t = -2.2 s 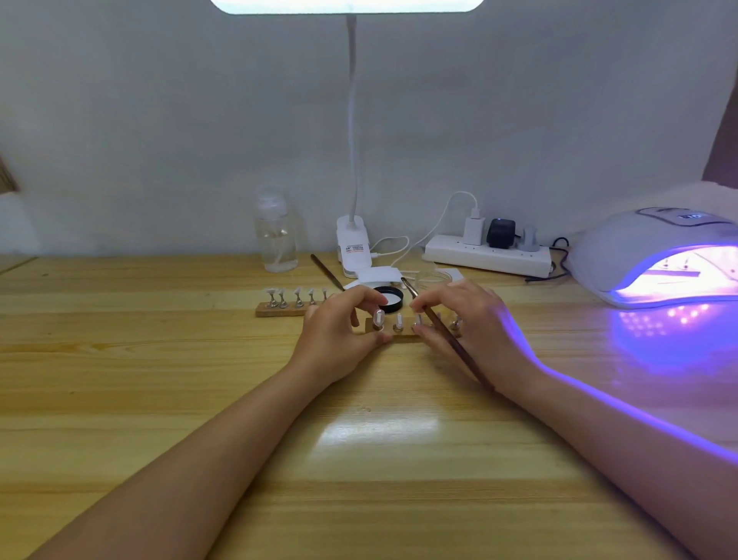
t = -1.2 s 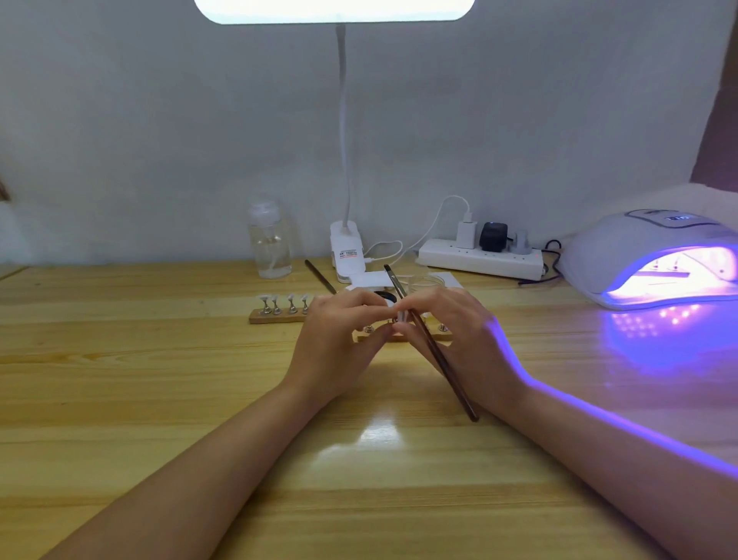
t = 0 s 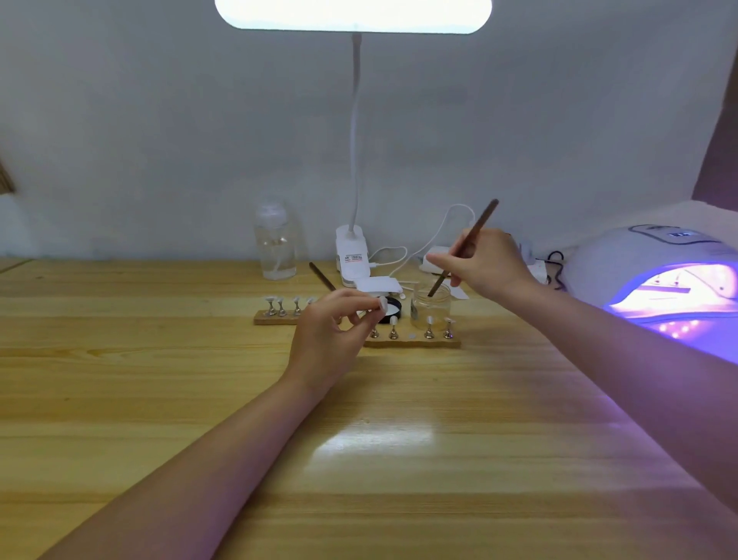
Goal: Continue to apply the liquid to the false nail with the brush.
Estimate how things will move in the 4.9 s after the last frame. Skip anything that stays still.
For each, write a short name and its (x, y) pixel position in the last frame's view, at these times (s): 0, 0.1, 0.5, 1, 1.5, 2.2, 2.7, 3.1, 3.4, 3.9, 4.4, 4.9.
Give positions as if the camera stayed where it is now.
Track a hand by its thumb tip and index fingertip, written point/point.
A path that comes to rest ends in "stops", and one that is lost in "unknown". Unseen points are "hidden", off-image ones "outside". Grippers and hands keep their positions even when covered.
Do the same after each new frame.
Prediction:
brown-handled nail brush: (464, 247) (453, 255) (483, 241) (525, 232) (479, 321) (476, 323) (467, 324) (462, 321) (464, 320) (475, 318) (464, 319) (473, 322)
right hand: (425, 250)/(444, 266) (416, 263)/(435, 276) (451, 236)/(471, 260) (490, 212)/(495, 242) (443, 276)/(421, 314) (442, 277)/(419, 322) (440, 280)/(411, 313) (426, 277)/(407, 310) (431, 274)/(410, 308) (437, 271)/(418, 321) (435, 273)/(411, 307) (442, 278)/(416, 323)

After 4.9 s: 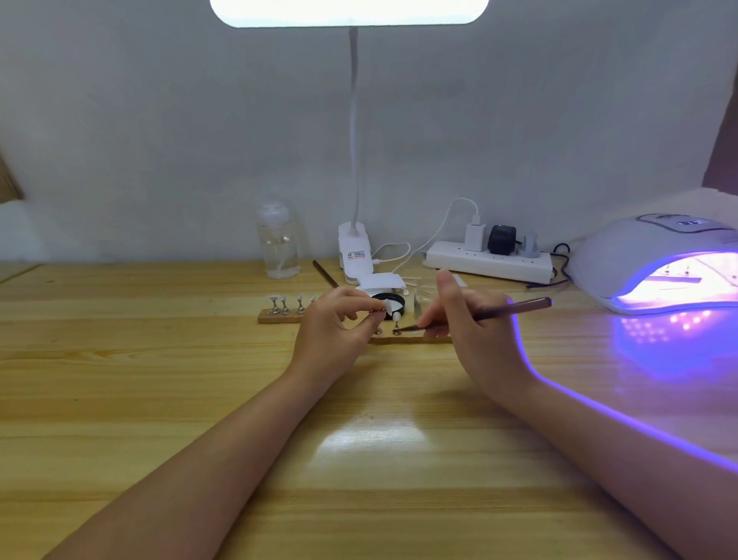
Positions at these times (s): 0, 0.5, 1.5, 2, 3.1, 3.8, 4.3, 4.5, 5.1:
brown-handled nail brush: (474, 315) (467, 322) (460, 319) (468, 327) (467, 329) (456, 330) (474, 333) (467, 332) (467, 332)
right hand: (441, 272)/(417, 317) (430, 277)/(408, 316) (425, 271)/(407, 306) (432, 279)/(410, 323) (438, 286)/(410, 317) (425, 286)/(405, 316) (440, 285)/(411, 322) (438, 286)/(409, 326) (432, 286)/(405, 327)

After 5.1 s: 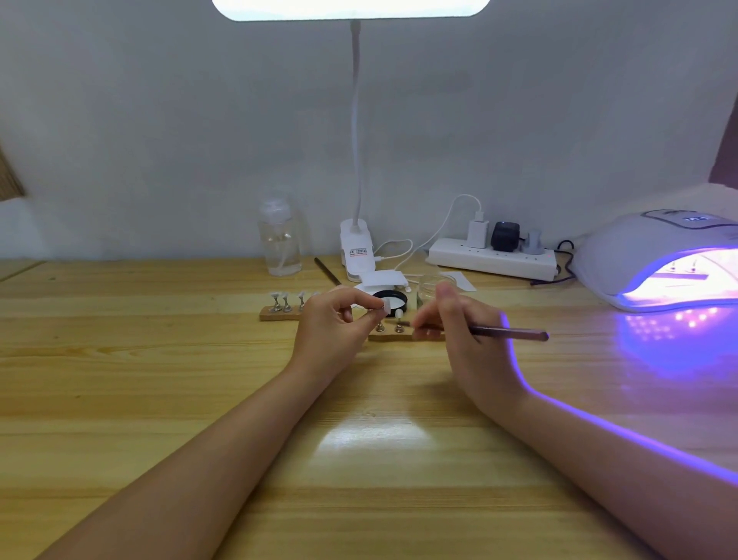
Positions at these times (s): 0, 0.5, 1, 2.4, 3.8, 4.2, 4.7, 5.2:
right hand: (435, 283)/(408, 324) (437, 281)/(410, 309) (439, 282)/(411, 326) (443, 285)/(414, 317) (429, 279)/(407, 322) (440, 282)/(414, 309) (422, 283)/(404, 329) (441, 285)/(413, 314)

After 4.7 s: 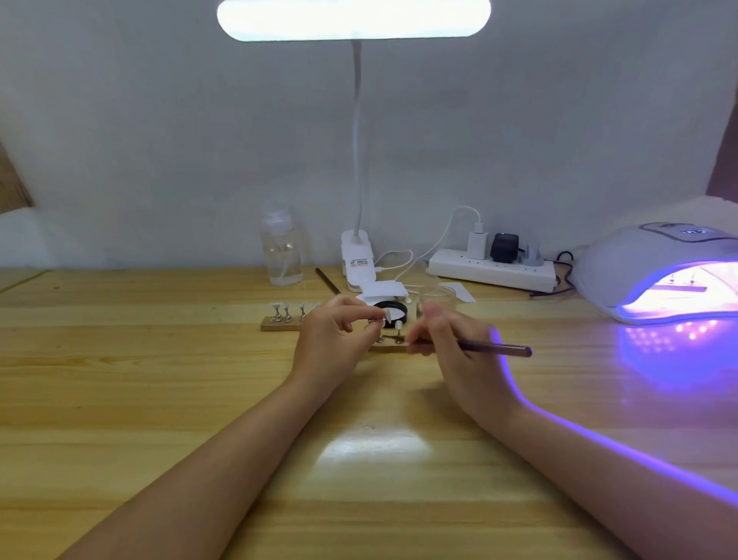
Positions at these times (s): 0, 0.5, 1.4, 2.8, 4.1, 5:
brown-handled nail brush: (458, 345) (466, 340) (469, 344) stops
left hand: (383, 320)/(391, 306) (384, 321)/(391, 306) (388, 322)/(392, 303) (387, 324)/(394, 308) (391, 323)/(393, 319) (389, 322)/(384, 324)
right hand: (421, 296)/(403, 341) (439, 298)/(412, 326) (436, 299)/(413, 339) (443, 294)/(415, 329) (449, 286)/(415, 328) (442, 298)/(411, 333)

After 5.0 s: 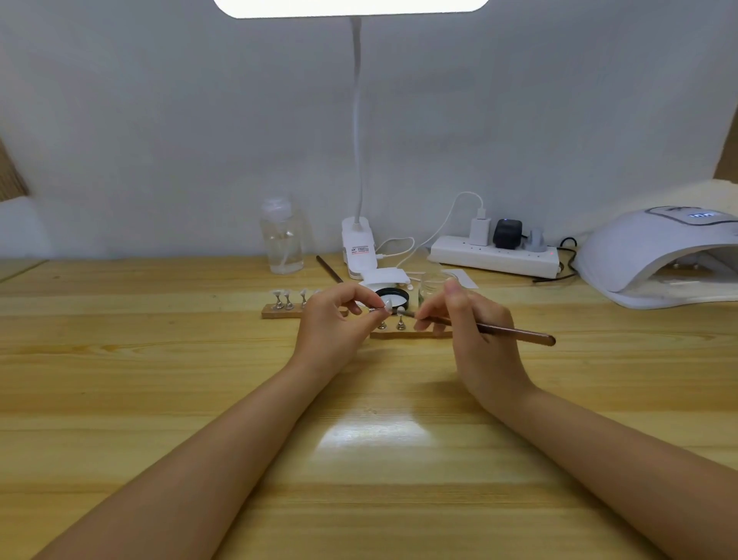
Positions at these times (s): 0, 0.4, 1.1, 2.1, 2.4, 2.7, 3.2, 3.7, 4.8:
brown-handled nail brush: (477, 327) (473, 325) (468, 311) (468, 316) (461, 324) (456, 326) (464, 323) (450, 329) (474, 236)
false nail on metal holder: (387, 307) (386, 307) (399, 307) (428, 305) (421, 319) (419, 320) (413, 318) stops
false nail on metal holder: (438, 319) (438, 319) (438, 319) (438, 319) (438, 319) (438, 319) (434, 317) (425, 317) (393, 300)
left hand: (391, 308)/(386, 309) (389, 311)/(385, 309) (402, 313)/(405, 300) (402, 334)/(389, 283) (396, 333)/(392, 287) (393, 331)/(394, 289) (389, 328)/(386, 290) (401, 323)/(389, 284) (392, 306)/(397, 293)
right hand: (445, 282)/(414, 317) (445, 282)/(414, 314) (415, 286)/(414, 286) (425, 308)/(429, 295) (418, 319)/(419, 306) (418, 322)/(418, 308) (424, 316)/(429, 306) (422, 321)/(418, 311) (439, 228)/(456, 248)

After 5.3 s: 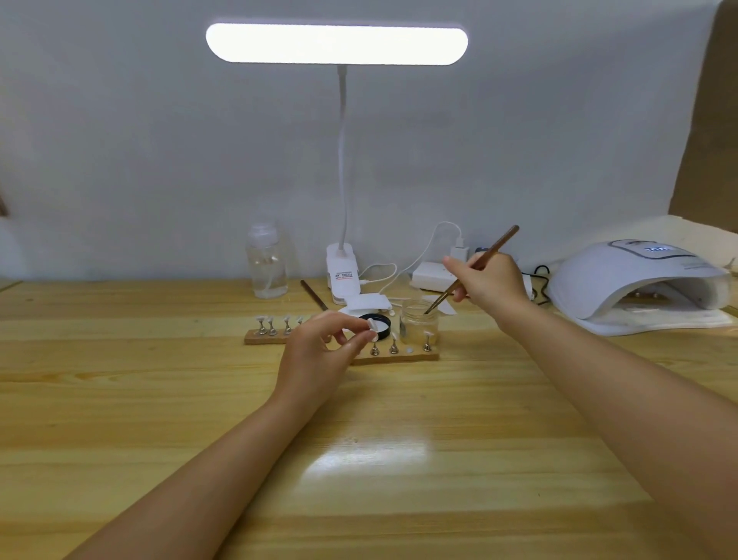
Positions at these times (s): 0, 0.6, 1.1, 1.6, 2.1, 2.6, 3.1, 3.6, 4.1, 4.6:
brown-handled nail brush: (472, 269) (472, 290) (446, 343) (458, 348) (441, 349) (454, 355) (447, 357) (450, 355) (448, 356) (454, 354)
right hand: (445, 254)/(454, 278) (447, 259)/(426, 279) (418, 301)/(391, 337) (420, 307)/(397, 342) (415, 311)/(389, 339) (422, 311)/(395, 349) (418, 312)/(391, 350) (428, 312)/(394, 339) (421, 312)/(391, 351) (438, 313)/(401, 350)

